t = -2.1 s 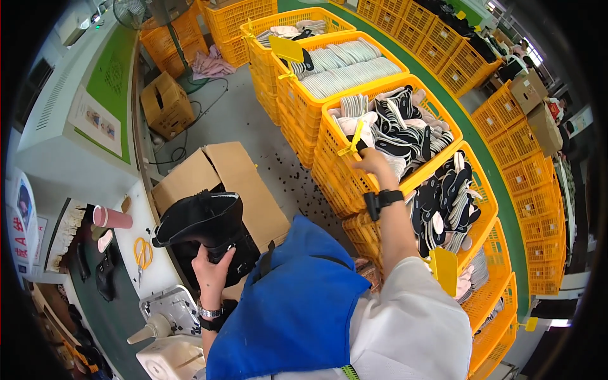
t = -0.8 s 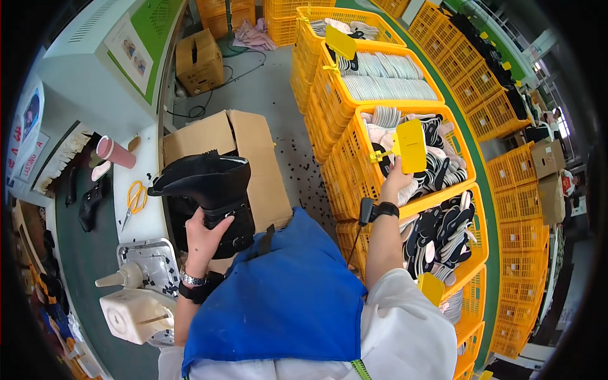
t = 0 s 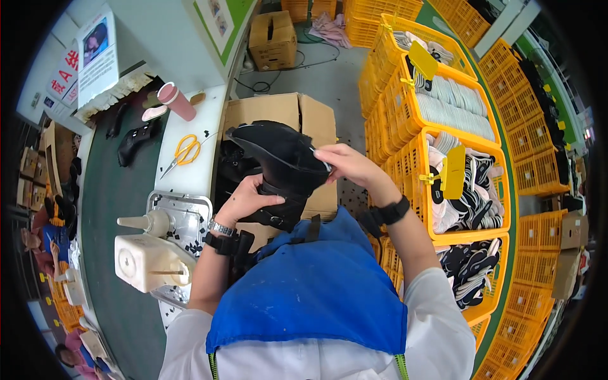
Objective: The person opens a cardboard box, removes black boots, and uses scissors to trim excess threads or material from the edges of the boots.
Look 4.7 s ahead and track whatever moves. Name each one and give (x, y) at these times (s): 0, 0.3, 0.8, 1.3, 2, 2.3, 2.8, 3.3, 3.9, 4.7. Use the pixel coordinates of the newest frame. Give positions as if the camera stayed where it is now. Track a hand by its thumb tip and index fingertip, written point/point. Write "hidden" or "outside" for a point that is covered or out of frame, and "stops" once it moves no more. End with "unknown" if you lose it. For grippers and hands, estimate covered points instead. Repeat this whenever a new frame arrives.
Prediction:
black boot: (283, 171) (268, 160) (213, 235) (216, 269) (220, 241) (234, 222) (243, 218) (242, 222) (245, 221) (248, 220)
yellow-handled scissors: (181, 155) (181, 155) (181, 155) (179, 157) (254, 145) (293, 178) (298, 188) (296, 195) (298, 195) (307, 183)
left hand: (282, 203)/(282, 185) (285, 190)/(247, 151) (208, 244)/(201, 231) (210, 274)/(204, 269) (209, 240)/(210, 237) (226, 215)/(223, 217) (236, 213)/(229, 214) (238, 215)/(232, 213) (246, 213)/(240, 211) (246, 213)/(241, 209)
right hand: (324, 147)/(316, 152) (281, 152)/(277, 152) (229, 133)/(223, 133) (193, 154)/(182, 154) (253, 157)/(253, 143) (298, 192)/(285, 172) (299, 203)/(291, 191) (297, 209)/(291, 202) (297, 208)/(289, 201) (302, 195)/(301, 197)

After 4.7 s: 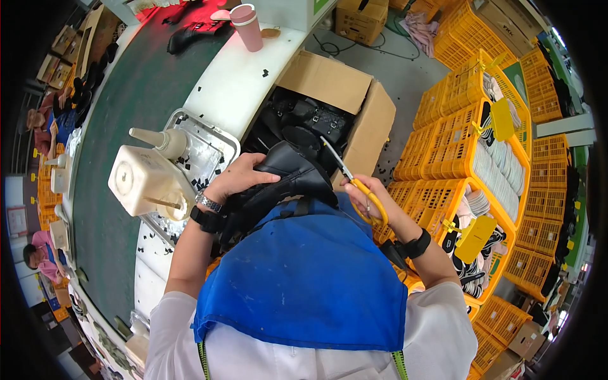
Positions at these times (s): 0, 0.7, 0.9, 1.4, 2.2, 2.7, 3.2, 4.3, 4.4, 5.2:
black boot: (275, 186) (172, 248) (133, 311) (154, 288) (153, 284) (147, 279) (148, 285) stops
yellow-handled scissors: (356, 182) (252, 97) (236, 89) stops
open cardboard box: (319, 123) (319, 123) (319, 123) (319, 123) (319, 123) (319, 123) (319, 123) (291, 151) (294, 151) (298, 151)
left hand: (277, 179)/(272, 170) (169, 273)/(154, 258) (138, 318)/(125, 321) (173, 290)/(157, 288) (167, 297)/(153, 291) (159, 294)/(144, 287) (163, 301)/(149, 294) (161, 290)/(145, 289) (162, 288)/(145, 289) (236, 295)/(245, 296)
right hand: (344, 190)/(341, 190) (258, 101)/(255, 90) (250, 97)/(247, 93) (303, 212)/(306, 212) (298, 273)/(300, 269) (290, 264)/(293, 256) (273, 237)/(276, 230) (296, 205)/(307, 201) (297, 203)/(307, 199) (241, 209)/(245, 208)

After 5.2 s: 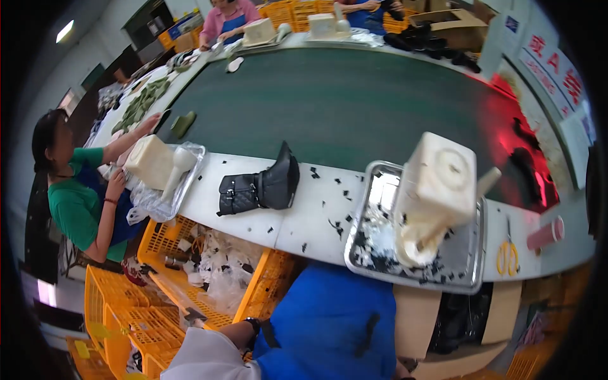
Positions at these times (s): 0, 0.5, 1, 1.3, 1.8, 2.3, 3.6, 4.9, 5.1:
black boot: hidden hidden hidden hidden hidden hidden (467, 348) (409, 321) (419, 325)
yellow-handled scissors: (508, 251) (508, 251) (508, 251) (508, 251) (508, 251) (508, 251) (508, 251) (501, 316) (462, 365)
left hand: (262, 285)/(261, 292) (221, 264)/(224, 272) (257, 258)/(260, 264) (279, 268)/(278, 264) (278, 268)/(279, 263) (297, 286)/(309, 271) (431, 343)/(454, 322) (399, 321)/(401, 308) (404, 323)/(409, 309)
right hand: (375, 278)/(374, 280) (353, 259)/(350, 260) (390, 335)/(387, 330) (401, 343)/(399, 346) (412, 353)/(423, 350) (397, 330)/(400, 330) (486, 357)/(485, 348) (494, 319)/(502, 307) (451, 365)/(466, 349)

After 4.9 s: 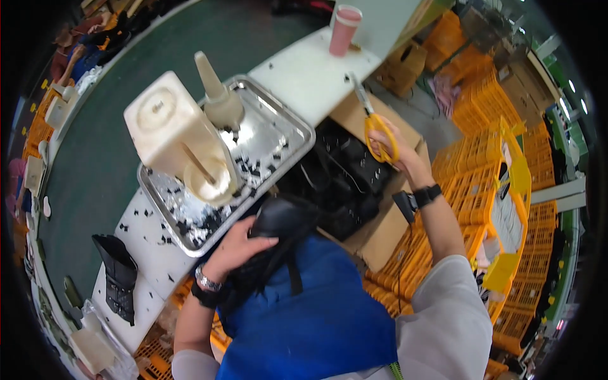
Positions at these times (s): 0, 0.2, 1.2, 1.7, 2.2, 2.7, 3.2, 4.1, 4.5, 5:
black boot: (271, 237) (279, 230) (287, 235) (286, 237) (289, 238) (202, 245) (107, 285) (105, 314) stops
black boot: hidden hidden hidden hidden hidden hidden hidden (361, 209) (393, 204) (304, 212)
yellow-handled scissors: (374, 123) (393, 194) (372, 244) (371, 245) (377, 242) (375, 131) (317, 93) (321, 97) stops
left hand: (275, 241)/(270, 228) (281, 238)/(276, 221) (284, 245)/(283, 228) (285, 246)/(283, 229) (288, 247)/(286, 229) (192, 297)/(170, 267) (122, 295)/(104, 292) (173, 249)/(166, 225) (335, 253)/(359, 221) (284, 239)/(281, 221)
right hand: (370, 133)/(367, 118) (381, 205)/(377, 180) (366, 261)/(359, 237) (364, 259)/(359, 236) (367, 256)/(367, 243) (368, 134)/(372, 118) (325, 96)/(323, 76) (380, 193)/(388, 184) (427, 198)/(428, 187) (398, 153)/(388, 144)

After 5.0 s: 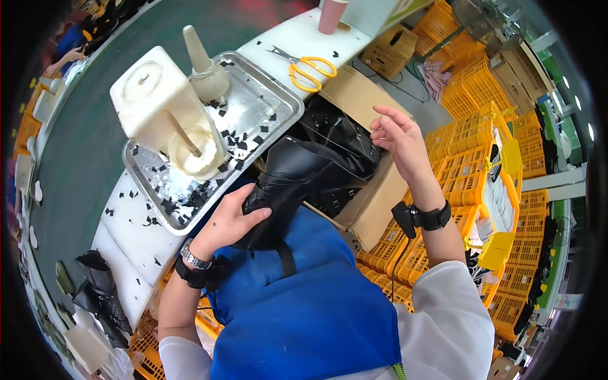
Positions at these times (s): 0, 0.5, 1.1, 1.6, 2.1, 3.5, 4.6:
black boot: (290, 182) (273, 194) (265, 196) (268, 200) (269, 205) (270, 211) (126, 235)
yellow-handled scissors: (304, 68) (296, 66) (350, 101) (359, 195) (360, 201) (352, 211) (339, 109)
left hand: (270, 211)/(267, 193) (255, 217)/(253, 203) (249, 217)/(243, 202) (251, 218)/(244, 204) (252, 222)/(244, 208) (256, 223)/(251, 210) (139, 256)/(128, 246)
right hand: (385, 119)/(375, 111) (315, 73)/(313, 62) (353, 108)/(348, 95) (358, 210)/(348, 182) (354, 220)/(343, 199) (345, 223)/(340, 210) (338, 121)/(348, 101)

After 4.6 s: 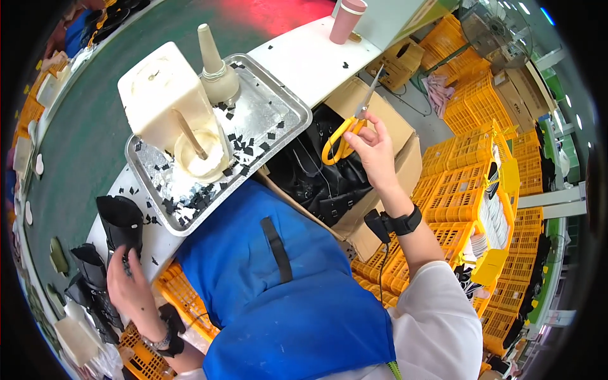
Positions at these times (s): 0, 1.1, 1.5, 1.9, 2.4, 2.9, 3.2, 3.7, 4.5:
black boot: hidden hidden hidden (357, 156) (348, 134) (420, 118) (418, 121) (296, 195) (273, 224)
yellow-handled scissors: (351, 123) (349, 76) (331, 69) (331, 69) (331, 69) (331, 69) (331, 69) (331, 69) (383, 141)
left hand: (137, 256)/(126, 245) (270, 237)/(272, 222) (250, 238)/(250, 224) (253, 242)/(253, 226) (254, 242)/(254, 226) (255, 243)/(256, 226) (259, 230)/(259, 211) (243, 222)/(245, 208) (229, 246)/(226, 232)
right hand: (348, 135)/(359, 115) (346, 84)/(353, 68) (360, 103)/(359, 100) (319, 162)/(327, 157) (365, 144)/(358, 146) (435, 153)/(431, 149) (453, 158)/(448, 155) (353, 174)/(341, 173) (367, 153)/(370, 131)

